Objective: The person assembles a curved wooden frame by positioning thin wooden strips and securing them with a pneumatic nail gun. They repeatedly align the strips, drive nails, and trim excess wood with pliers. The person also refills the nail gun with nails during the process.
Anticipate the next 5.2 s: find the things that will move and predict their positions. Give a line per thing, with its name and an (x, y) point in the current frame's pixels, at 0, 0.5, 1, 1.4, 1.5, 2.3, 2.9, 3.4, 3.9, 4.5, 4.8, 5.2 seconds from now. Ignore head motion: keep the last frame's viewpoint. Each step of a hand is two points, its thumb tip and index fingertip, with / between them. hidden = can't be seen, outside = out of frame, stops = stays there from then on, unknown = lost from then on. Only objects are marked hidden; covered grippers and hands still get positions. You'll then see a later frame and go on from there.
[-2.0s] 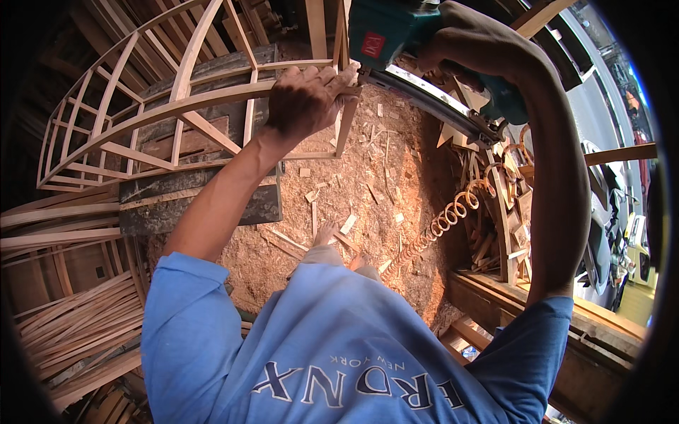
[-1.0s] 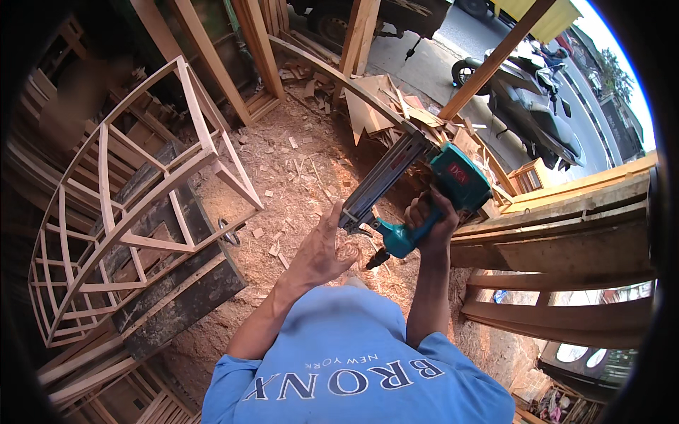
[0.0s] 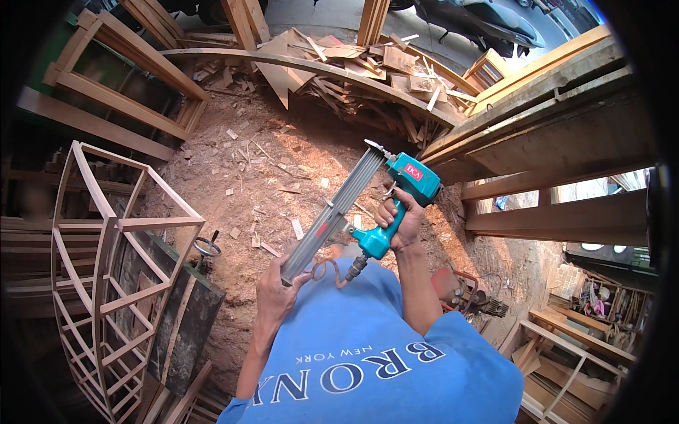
teal pneumatic nail gun: (382, 204) (450, 257) (380, 389) (360, 423) outside (355, 420) (349, 423) stops
silver strip of nails: hidden hidden hidden hidden hidden hidden hidden hidden hidden (356, 388) (395, 400) (440, 408)
left hand: (308, 276)/(289, 255) (310, 207)/(305, 194) (356, 227)/(358, 218) (351, 271)/(355, 266) (352, 260)/(354, 253) (404, 260)/(399, 251) (465, 273)/(459, 266) (469, 271)/(462, 267) (471, 289)/(464, 283) (469, 298)/(462, 289) (476, 303)/(470, 294) (477, 369)/(475, 364)
right hand: (399, 188)/(384, 182) (438, 242)/(442, 240) (383, 371)/(392, 362) (358, 414)/(366, 409) (359, 419)/(366, 414) (349, 421)/(350, 416) (327, 404)/(320, 393) (332, 392)/(325, 393) outside (358, 394)/(352, 393) (364, 402)/(361, 401) (436, 409)/(434, 409)

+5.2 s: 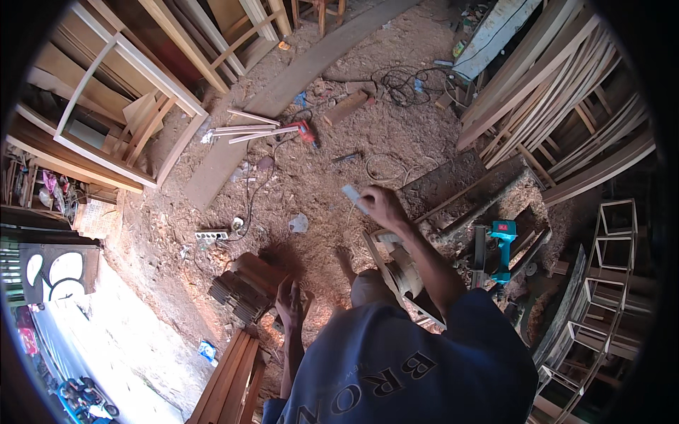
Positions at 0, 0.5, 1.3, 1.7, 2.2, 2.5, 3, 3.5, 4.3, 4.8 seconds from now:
teal pneumatic nail gun: (500, 248) (500, 248) (506, 273) (493, 382) (451, 423) (443, 423) (430, 410) (424, 414) outside outside
silver strip of nails: (354, 197) (306, 318) (373, 327) (497, 343) hidden hidden hidden hidden hidden hidden
left hand: (296, 286)/(293, 281) (301, 319)/(306, 317) (371, 338)/(370, 330) (489, 351)/(485, 345) (459, 393)/(457, 390) (445, 400)/(450, 390) (437, 381)/(430, 379) (350, 391)/(355, 377) (444, 392)/(442, 388) (534, 423)/(547, 421)
right hand: (364, 202)/(367, 201) (353, 341)/(351, 321) (503, 274)/(502, 272) (481, 384)/(485, 376) (441, 423)/(454, 406) outside/(441, 415) (428, 412)/(431, 394) (429, 415)/(433, 400) outside outside

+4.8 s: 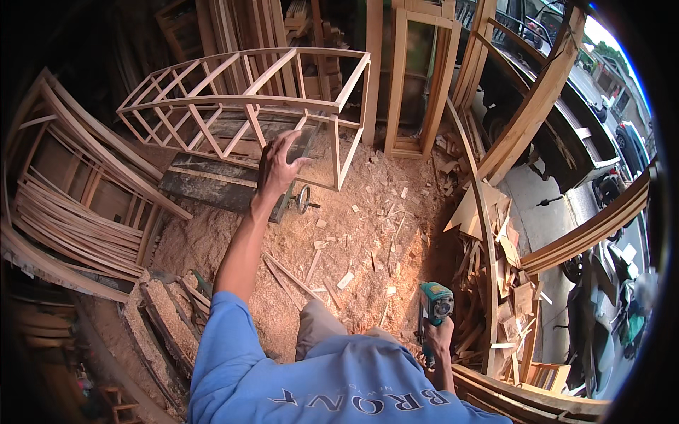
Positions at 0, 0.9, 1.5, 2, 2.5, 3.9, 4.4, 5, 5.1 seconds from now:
teal pneumatic nail gun: (435, 307) (394, 292) (408, 254) (412, 157) (374, 82) (383, 73) (367, 77) stops
left hand: (313, 165)/(301, 136) (339, 124)/(340, 108) stops
right hand: (427, 318)/(428, 317) (383, 298)/(388, 302) (402, 264)/(405, 267) (407, 169)/(415, 167) (372, 88)/(381, 89) (381, 78)/(393, 79) (364, 84)/(374, 87) stops

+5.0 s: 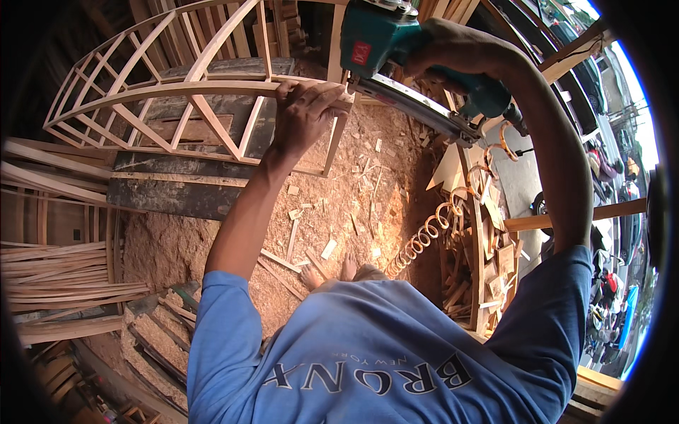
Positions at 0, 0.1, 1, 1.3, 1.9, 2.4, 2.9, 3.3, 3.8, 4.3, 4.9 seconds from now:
teal pneumatic nail gun: (408, 58) (406, 59) (403, 58) (403, 58) (463, 109) (427, 74) (415, 64) (410, 67) (409, 66) (407, 67) (464, 126)
right hand: (410, 73)/(421, 75) (408, 74)/(418, 75) (405, 72)/(416, 70) (403, 67)/(417, 68) (461, 134)/(463, 133) (423, 90)/(427, 84) (411, 78)/(414, 74) (410, 80)/(417, 78) (410, 81)/(417, 78) (409, 83)/(417, 81) (456, 155)/(459, 141)

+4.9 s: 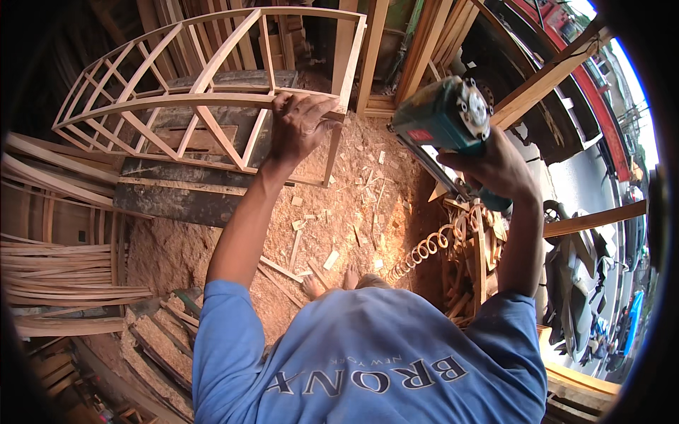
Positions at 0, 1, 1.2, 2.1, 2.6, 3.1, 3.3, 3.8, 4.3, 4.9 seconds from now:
teal pneumatic nail gun: (451, 132) (406, 254) (408, 252) (386, 248) (282, 218) (224, 212) (216, 209) (203, 216) stops
green-handled pliers: hidden hidden hidden outside outside outside (228, 419) (246, 365) (308, 209) (364, 171)
left hand: (337, 125)/(336, 102) (332, 114)/(320, 104) (330, 114)/(319, 105) (355, 101)/(337, 98) (293, 283)/(277, 276) (229, 419)/outside (230, 419)/(225, 419) (204, 388)/(205, 393) (308, 232)/(304, 220) (321, 131)/(318, 105)
right hand: (444, 162)/(448, 149) (399, 270)/(401, 263) (401, 268)/(403, 262) (391, 255)/(390, 250) (296, 221)/(288, 207) (235, 213)/(218, 196) (229, 217)/(214, 199) (226, 288)/(220, 268) (299, 269)/(300, 213) (357, 207)/(358, 183)

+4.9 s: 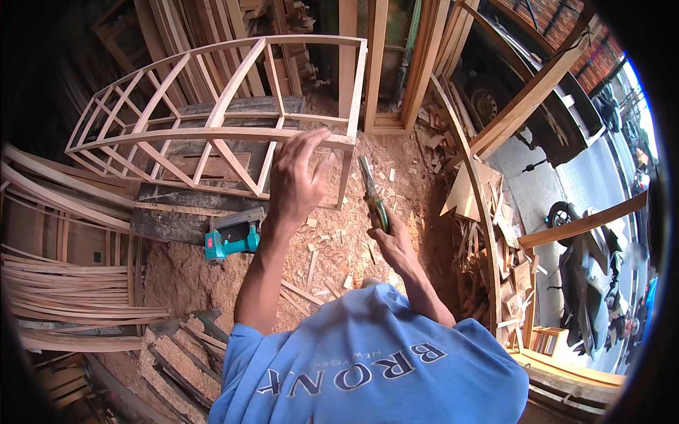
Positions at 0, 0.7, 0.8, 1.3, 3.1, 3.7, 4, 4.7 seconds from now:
green-handled pliers: (375, 197) (368, 191) (366, 191) (365, 191) (378, 193) (366, 192) stops
left hand: (333, 162)/(329, 138) (342, 148)/(357, 125) (342, 147)/(357, 124) (343, 148)/(356, 126) (334, 150)/(354, 131) (341, 145)/(353, 127) (345, 150)/(353, 127) (339, 139)/(355, 126)
right hand: (370, 230)/(370, 207) (363, 219)/(387, 183) (362, 218)/(386, 182) (356, 220)/(368, 191) (375, 219)/(381, 194) (359, 222)/(364, 190) (352, 222)/(369, 190) (366, 220)/(377, 188)

